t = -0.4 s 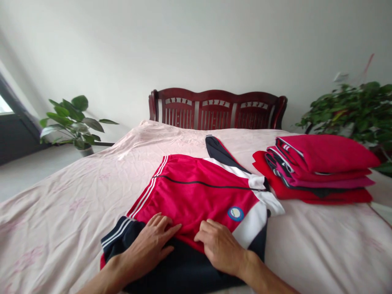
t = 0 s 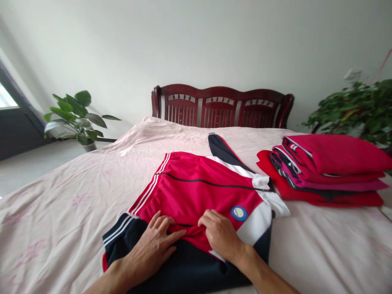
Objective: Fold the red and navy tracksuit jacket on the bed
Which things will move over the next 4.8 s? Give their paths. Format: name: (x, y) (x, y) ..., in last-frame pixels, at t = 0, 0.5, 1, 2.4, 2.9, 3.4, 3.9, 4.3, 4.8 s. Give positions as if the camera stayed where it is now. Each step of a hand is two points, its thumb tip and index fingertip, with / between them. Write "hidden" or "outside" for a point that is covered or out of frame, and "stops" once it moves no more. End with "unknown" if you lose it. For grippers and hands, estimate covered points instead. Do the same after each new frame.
red and navy tracksuit jacket: (197, 211) (196, 210) (196, 209) (193, 204) (192, 205) (196, 207) (199, 202) stops
left hand: (172, 244)/(190, 231) (175, 241)/(190, 235) (176, 242)/(192, 235) (174, 243)/(193, 234) (175, 244)/(192, 235) (168, 222)/(172, 222) (160, 170)/(159, 172) (167, 167)/(161, 167) (163, 168)/(158, 170)
right hand: (209, 226)/(199, 228) (197, 221)/(199, 220) (200, 219)/(195, 222) (200, 224)/(199, 226) (204, 214)/(196, 218) (211, 230)/(203, 227) (245, 180)/(239, 179) (237, 165)/(236, 164) (240, 162)/(241, 162)

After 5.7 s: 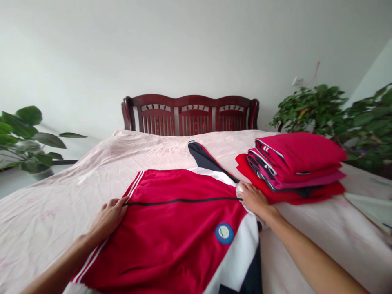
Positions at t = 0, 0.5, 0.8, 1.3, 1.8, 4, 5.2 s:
red and navy tracksuit jacket: (181, 227) (176, 238) (175, 246) (182, 218) (180, 218) (178, 243) (185, 213)
left hand: (127, 205)/(128, 198) outside unknown
right hand: (243, 192)/(239, 184) outside/(238, 287) outside (250, 247)/(244, 238) (258, 241)/(240, 236) outside (223, 207)/(222, 203)

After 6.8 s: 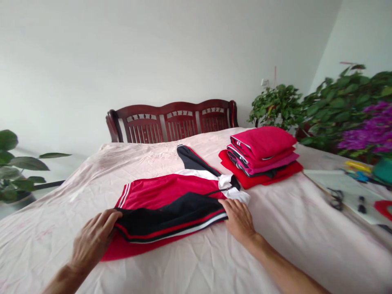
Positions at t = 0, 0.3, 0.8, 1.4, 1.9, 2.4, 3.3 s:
left hand: (114, 225)/(121, 218) (111, 241)/(123, 233) (110, 245)/(123, 232) (94, 261)/(114, 239) (95, 237)/(91, 231) (100, 219)/(98, 217) (110, 222)/(106, 237)
right hand: (230, 213)/(219, 202) (250, 208)/(238, 194) (246, 204)/(235, 197) (258, 216)/(241, 206) (212, 196)/(208, 191) (207, 194)/(209, 195) (254, 214)/(242, 201)

